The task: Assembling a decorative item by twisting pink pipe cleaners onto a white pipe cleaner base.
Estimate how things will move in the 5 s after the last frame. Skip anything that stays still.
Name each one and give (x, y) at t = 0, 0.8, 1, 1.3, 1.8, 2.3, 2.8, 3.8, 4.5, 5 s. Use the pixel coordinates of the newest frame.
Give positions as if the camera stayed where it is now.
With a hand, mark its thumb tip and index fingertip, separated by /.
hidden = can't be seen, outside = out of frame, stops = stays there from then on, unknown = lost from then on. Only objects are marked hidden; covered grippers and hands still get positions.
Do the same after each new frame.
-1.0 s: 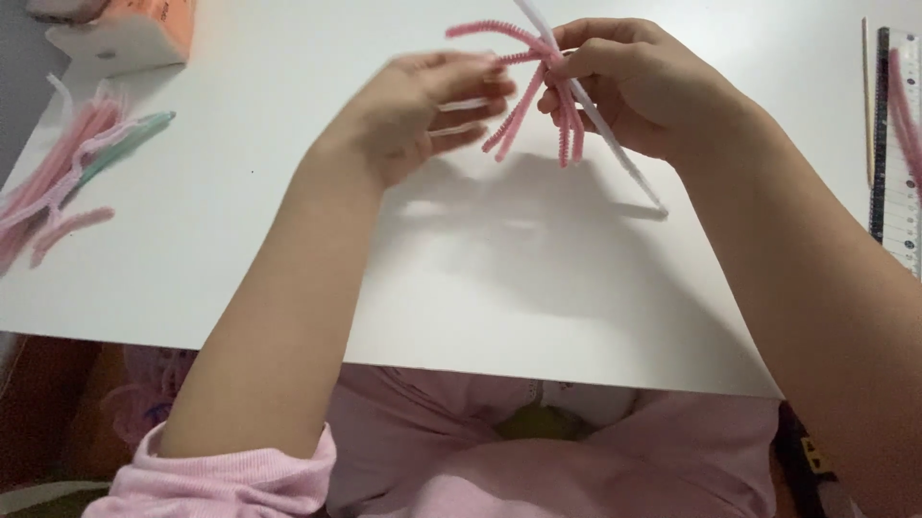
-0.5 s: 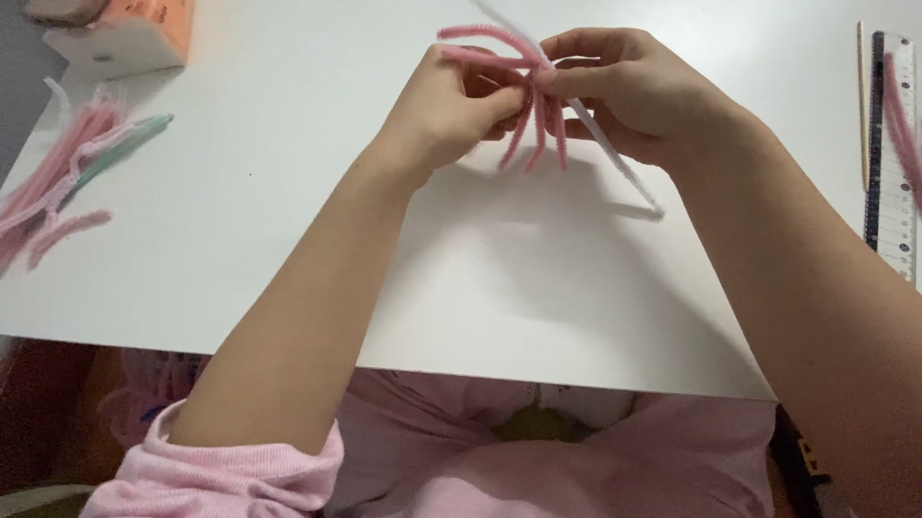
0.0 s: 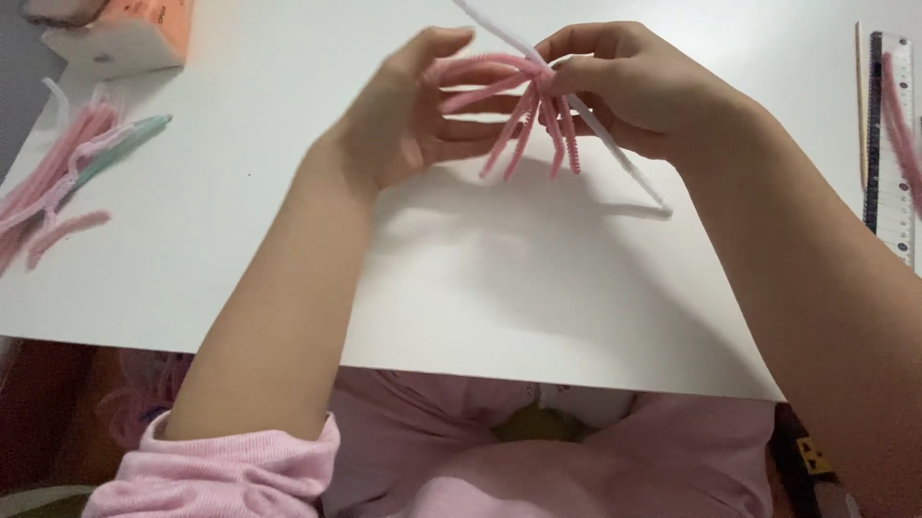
pink pipe cleaner bundle on white stem: (543, 86) (529, 91) (528, 90) (534, 93) (530, 96) (526, 115) (539, 98) (545, 103) (542, 92) (547, 107)
left hand: (472, 35)/(511, 68) (527, 106)/(516, 115) (539, 80)/(518, 113) (533, 121)/(543, 128) (520, 117)/(512, 126) (519, 124)/(504, 145) (517, 128)/(535, 143) (527, 123)/(513, 122) (532, 113)/(525, 121) (550, 91)/(555, 125)
right hand: (543, 84)/(533, 81) (532, 91)/(537, 91) (534, 89)/(537, 92) (531, 103)/(542, 104) (538, 93)/(539, 117) (533, 123)/(554, 144) (536, 82)/(539, 114) (553, 107)/(544, 109) (556, 85)/(543, 90) (559, 111)/(545, 93)

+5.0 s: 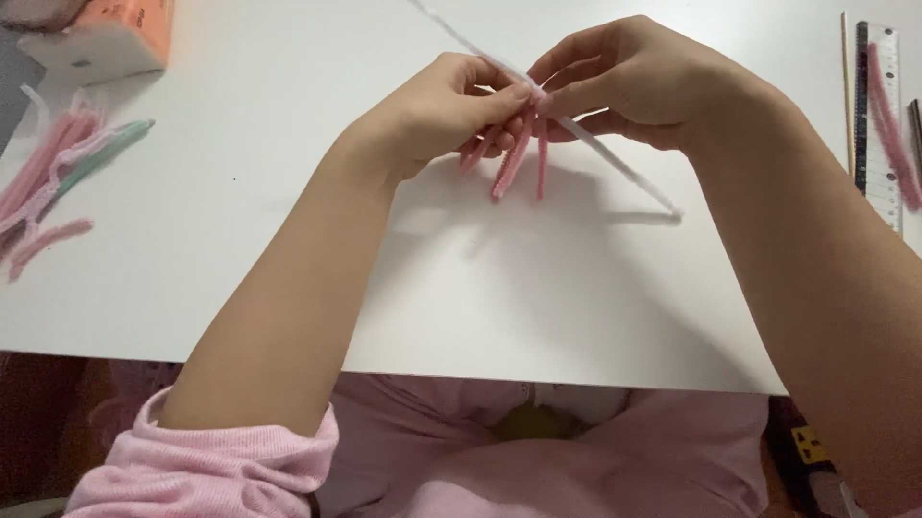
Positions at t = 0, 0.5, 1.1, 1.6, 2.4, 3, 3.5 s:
pink pipe cleaner bundle on white stem: (533, 107) (532, 115) (523, 122) (514, 111) (513, 108) (532, 102) (603, 54)
left hand: (535, 90)/(542, 125) (547, 101)/(539, 142) (527, 104)/(536, 125) (532, 93)/(545, 117) (532, 102)/(514, 165) (504, 80)/(488, 147) (603, 55)/(627, 105)
right hand: (546, 111)/(531, 93) (545, 119)/(532, 95) (537, 105)/(521, 92) (502, 68)/(510, 87) (511, 81)/(518, 108) (529, 78)/(539, 99) (592, 22)/(597, 31)

